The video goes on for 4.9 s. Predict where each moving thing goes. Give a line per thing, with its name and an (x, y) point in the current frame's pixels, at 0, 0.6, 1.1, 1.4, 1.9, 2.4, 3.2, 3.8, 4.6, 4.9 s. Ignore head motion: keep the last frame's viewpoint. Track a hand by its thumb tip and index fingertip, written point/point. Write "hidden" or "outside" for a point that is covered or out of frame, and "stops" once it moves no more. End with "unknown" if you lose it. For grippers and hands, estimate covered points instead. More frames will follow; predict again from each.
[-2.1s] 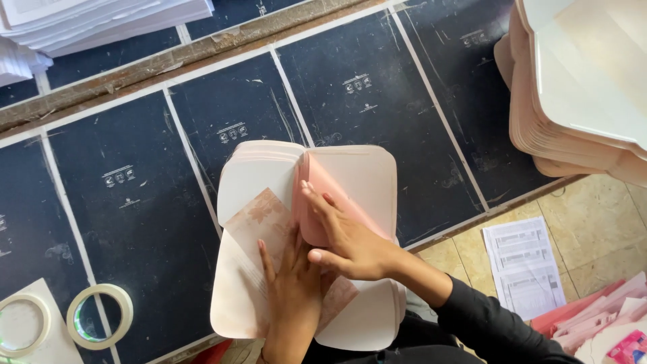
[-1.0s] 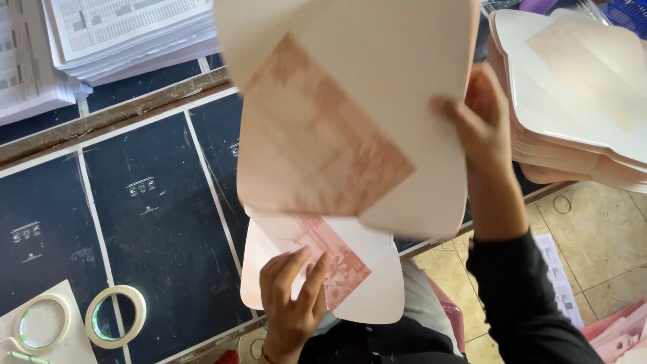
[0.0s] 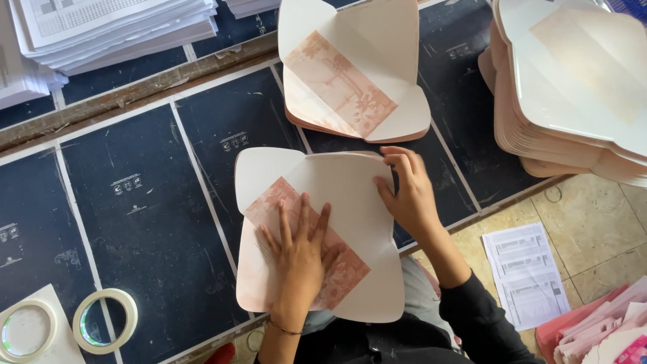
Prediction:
bunch of pink and white envelope blanks: (316, 238) (313, 234) (312, 239) (311, 241) (308, 240) (305, 246) (303, 245) (305, 251) (299, 252) (298, 251)
left hand: (340, 244)/(329, 204) (348, 246)/(298, 205) (315, 240)/(332, 217) (332, 249)/(327, 221) (339, 256)/(320, 215) (313, 239)/(329, 218) (363, 276)/(310, 228) (321, 235)/(333, 216) (318, 239)/(318, 212) (316, 226)/(331, 212)
right hand: (377, 177)/(386, 165) (327, 224)/(319, 181) (369, 181)/(385, 156) (368, 181)/(378, 165) (332, 216)/(320, 183) (369, 185)/(386, 160) (316, 253)/(313, 193) (371, 180)/(385, 156) (316, 246)/(308, 197) (367, 179)/(385, 148)

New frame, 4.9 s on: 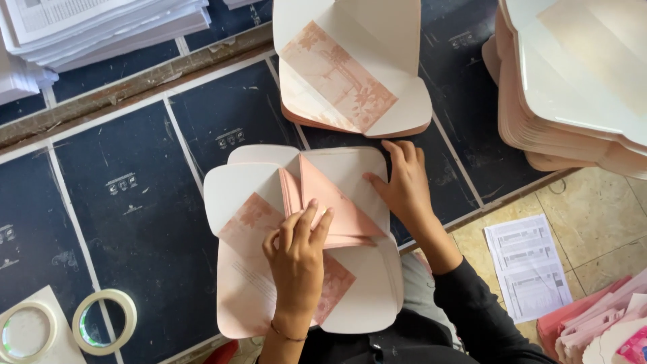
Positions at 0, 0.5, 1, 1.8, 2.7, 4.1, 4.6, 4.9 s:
bunch of pink and white envelope blanks: (297, 249) (288, 260) (283, 254) (293, 250) (281, 257) (355, 52) stops
left hand: (315, 224)/(330, 210) (302, 240)/(317, 222) (306, 241)/(316, 222) (315, 223)/(326, 217) (304, 237)/(307, 231) (331, 231)/(321, 205) (342, 234)/(333, 204) (341, 232)/(332, 199)
right hand: (367, 174)/(386, 142) (367, 175)/(383, 150) (317, 224)/(319, 174) (366, 175)/(383, 153) (315, 231)/(310, 195) (394, 147)/(394, 141) (372, 170)/(382, 152) (366, 167)/(378, 165)

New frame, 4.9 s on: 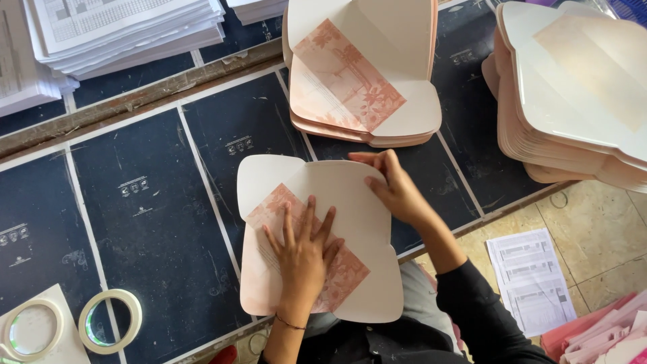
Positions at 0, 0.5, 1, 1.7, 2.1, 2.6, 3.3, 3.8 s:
bunch of pink and white envelope blanks: (317, 241) (313, 239) (311, 244) (356, 177) (379, 68) (366, 69) (345, 216) (324, 275)
left hand: (343, 239)/(335, 207) (328, 242)/(312, 208) (298, 250)/(280, 213) (281, 259)/(270, 237) (325, 245)/(309, 219) (334, 111)/(340, 131) (257, 201)/(248, 191) (229, 236)/(229, 200)
right hand: (368, 176)/(380, 174) (312, 244)/(315, 196) (317, 229)/(312, 191) (437, 165)/(444, 178) (501, 57)/(504, 42) (428, 216)/(422, 199) (403, 194)/(408, 179) (447, 235)/(423, 173)

